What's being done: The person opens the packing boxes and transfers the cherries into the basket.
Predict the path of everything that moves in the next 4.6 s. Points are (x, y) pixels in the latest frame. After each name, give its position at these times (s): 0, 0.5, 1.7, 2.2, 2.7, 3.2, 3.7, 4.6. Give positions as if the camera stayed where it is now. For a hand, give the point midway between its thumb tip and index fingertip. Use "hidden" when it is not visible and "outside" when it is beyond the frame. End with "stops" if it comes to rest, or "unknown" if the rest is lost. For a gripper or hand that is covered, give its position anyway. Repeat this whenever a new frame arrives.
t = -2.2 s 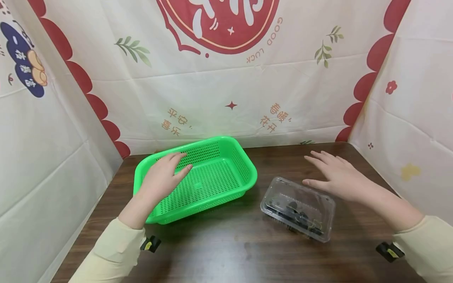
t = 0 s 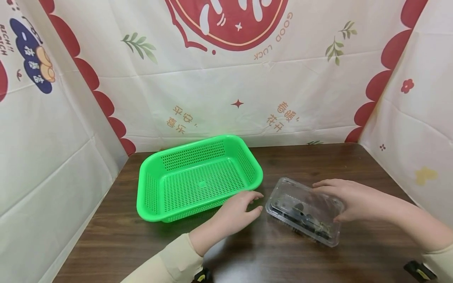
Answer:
clear plastic clamshell box of cherries: (303, 211) (304, 212) (292, 200) (290, 193) (287, 190) (287, 188) (289, 187) (291, 188)
left hand: (270, 200) (277, 205) (277, 208) (277, 206) (280, 210) (283, 211) (282, 207) (279, 204)
right hand: (330, 207) (328, 211) (316, 209) (309, 204) (306, 198) (304, 196) (306, 198) (316, 203)

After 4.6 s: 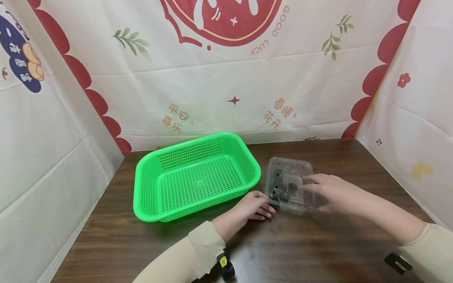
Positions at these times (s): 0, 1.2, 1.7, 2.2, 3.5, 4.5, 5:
clear plastic clamshell box of cherries: (290, 186) (293, 186) (294, 185) (293, 183) (299, 180) (302, 177) (304, 176)
left hand: (278, 201) (273, 193) (275, 194) (279, 196) (286, 193) (289, 188) (290, 187)
right hand: (315, 200) (311, 202) (305, 202) (299, 200) (295, 193) (296, 188) (296, 187)

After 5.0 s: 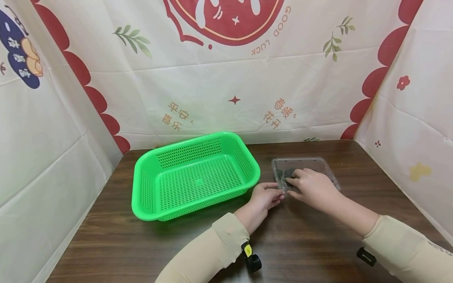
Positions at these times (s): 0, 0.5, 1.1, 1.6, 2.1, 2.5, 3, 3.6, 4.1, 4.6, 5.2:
right hand: (295, 187) (291, 187) (290, 191) (290, 190) (297, 182) (298, 184) (294, 187) (311, 189) (321, 192) (333, 193) (339, 194)

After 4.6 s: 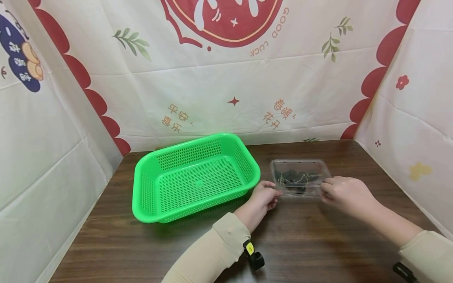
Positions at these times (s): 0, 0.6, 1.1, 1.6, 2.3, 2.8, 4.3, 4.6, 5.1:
right hand: (333, 193) (338, 194) (342, 193) (346, 194) (346, 191) (347, 191) (339, 167) (338, 162) (339, 155)

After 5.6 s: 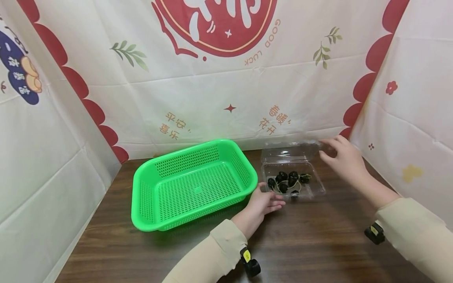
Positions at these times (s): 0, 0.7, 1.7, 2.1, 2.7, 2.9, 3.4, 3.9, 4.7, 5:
left hand: (278, 188) (276, 183) (273, 182) (274, 182) (276, 184) (276, 185) (277, 191) (277, 197) (274, 201) (264, 198)
right hand: (327, 147) (320, 138) (314, 134) (312, 138) (305, 143) (303, 150) (303, 159) (308, 164) (313, 171) (314, 174)

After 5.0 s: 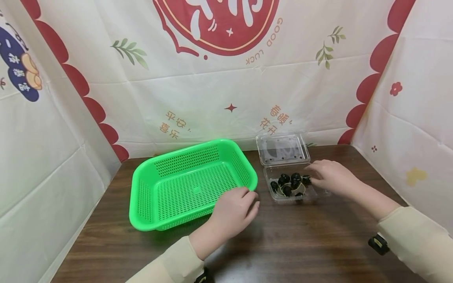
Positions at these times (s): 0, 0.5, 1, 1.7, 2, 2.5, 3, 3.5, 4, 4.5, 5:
green perforated plastic basket: (195, 185) (195, 185) (195, 185) (195, 185) (195, 185) (195, 185) (195, 185) (197, 185) (204, 184) (208, 184) (208, 184)
left hand: (264, 199) (236, 198) (216, 204) (177, 196) (163, 191) (154, 187) (141, 188) (140, 188) (148, 186) (153, 184) (153, 184)

